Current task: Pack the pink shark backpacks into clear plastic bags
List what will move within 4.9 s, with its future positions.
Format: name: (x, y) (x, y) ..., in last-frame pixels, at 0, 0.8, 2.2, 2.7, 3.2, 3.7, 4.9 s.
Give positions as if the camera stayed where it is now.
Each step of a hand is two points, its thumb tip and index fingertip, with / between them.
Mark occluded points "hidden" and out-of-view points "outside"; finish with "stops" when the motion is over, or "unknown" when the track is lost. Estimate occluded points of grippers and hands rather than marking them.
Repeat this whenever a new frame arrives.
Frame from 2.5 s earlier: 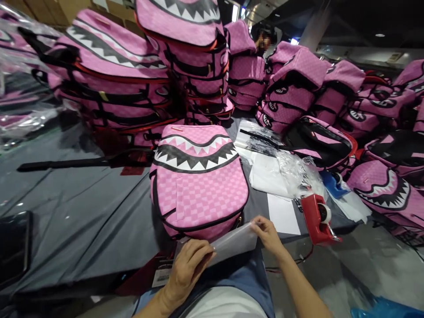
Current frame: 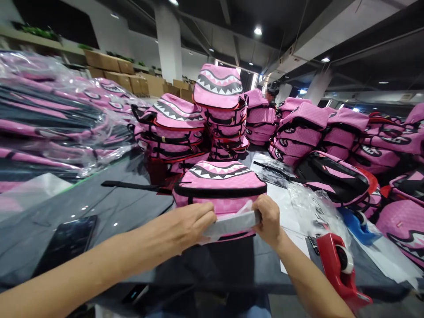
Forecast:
pink shark backpack: (220, 193) (216, 201) (213, 209) (213, 207) (213, 204) (214, 208) (215, 196)
translucent white wrapping sheet: (230, 224) (219, 244) (213, 274) (229, 268) (226, 266) (217, 274) (241, 247)
left hand: (205, 223)/(210, 227) (197, 247)/(204, 248) (196, 289)/(204, 288) (222, 276)/(215, 287) (220, 276)/(214, 279) (205, 269)/(214, 269) (243, 258)/(238, 260)
right hand: (251, 212)/(254, 216) (241, 239)/(234, 242) (236, 272)/(232, 273) (243, 260)/(244, 260) (245, 240)/(243, 249) (221, 274)/(227, 266) (348, 276)/(346, 274)

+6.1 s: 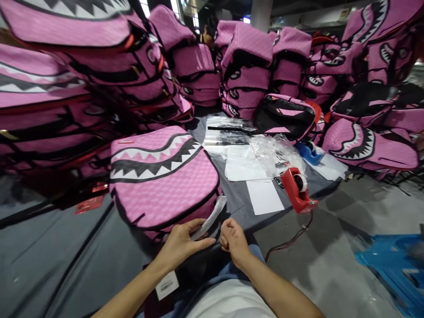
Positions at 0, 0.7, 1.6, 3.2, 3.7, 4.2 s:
pink shark backpack: (164, 181) (168, 181) (167, 180) (145, 183) (156, 190) (164, 189)
translucent white wrapping sheet: (209, 221) (210, 217) (211, 218) (161, 246) (130, 288) (130, 288)
left hand: (215, 237)/(213, 224) (210, 225)/(212, 223) (207, 226)/(207, 213) unknown
right hand: (224, 224)/(226, 230) (202, 225)/(206, 225) (214, 226)/(213, 229) (86, 244)/(136, 244) (221, 221)/(218, 221) (217, 222)/(208, 210)

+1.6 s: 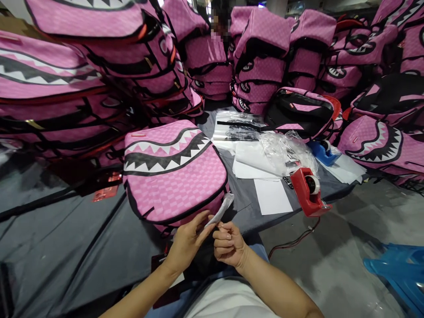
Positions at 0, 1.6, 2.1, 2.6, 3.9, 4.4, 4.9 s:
pink shark backpack: (176, 175) (158, 177) (168, 184) (173, 184) (140, 208) stops
translucent white wrapping sheet: (217, 215) (167, 241) (139, 279) stops
translucent white wrapping sheet: (272, 196) (272, 196) (272, 196) (272, 196) (270, 197) (237, 244) (237, 250)
right hand: (220, 224)/(219, 227) (95, 238)/(142, 241) (227, 219)/(224, 219) (223, 220)/(215, 207) (267, 188)/(270, 193) (251, 227)/(252, 223) (226, 238)/(239, 239)

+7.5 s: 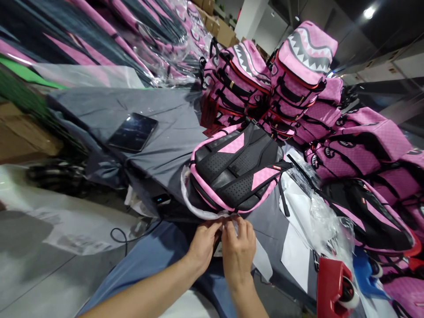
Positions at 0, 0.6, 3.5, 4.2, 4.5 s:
translucent white wrapping sheet: (258, 258) (258, 272) (234, 264) (235, 260) (233, 266)
left hand: (228, 220)/(227, 219) (232, 217)/(227, 216) (240, 224)/(229, 219) (236, 222)/(231, 213) (234, 216)/(227, 209)
right hand: (229, 225)/(227, 218) (236, 219)/(236, 216) (283, 257)/(276, 267) (238, 219)/(234, 221) (237, 220)/(232, 220)

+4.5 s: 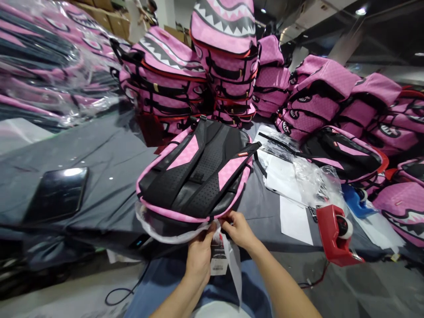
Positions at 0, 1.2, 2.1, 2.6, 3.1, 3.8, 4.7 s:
pink shark backpack: (195, 175) (220, 197) (215, 179) (213, 166) (221, 178) (212, 178) (218, 164)
right hand: (221, 221)/(217, 223) (258, 253)/(254, 243) (189, 140)/(183, 136) (216, 126)/(211, 124) (173, 143)/(177, 149) (190, 144)/(192, 144) (251, 141)/(254, 141)

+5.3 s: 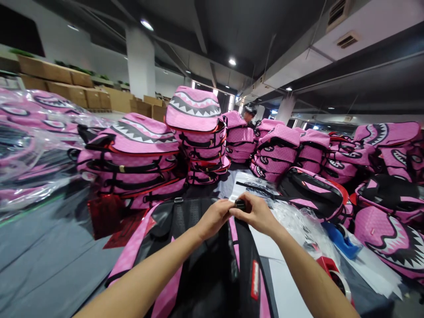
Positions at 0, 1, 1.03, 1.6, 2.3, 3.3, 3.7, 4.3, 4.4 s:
pink shark backpack: (199, 263) (192, 252) (192, 254) (188, 293) (190, 276) (183, 279) (183, 277) (186, 275) (186, 275)
left hand: (236, 215)/(237, 215) (182, 213)/(177, 202) (182, 215)/(179, 203) (186, 235)/(182, 229) (203, 238)/(196, 219) outside (192, 270)/(199, 255) (190, 309)/(198, 274) (196, 301)/(202, 267)
right hand: (232, 212)/(238, 210) (202, 216)/(207, 203) (203, 218)/(208, 204) (204, 236)/(209, 224) (220, 214)/(217, 206) (190, 263)/(185, 254) outside (195, 258)/(195, 250) (205, 241)/(206, 231)

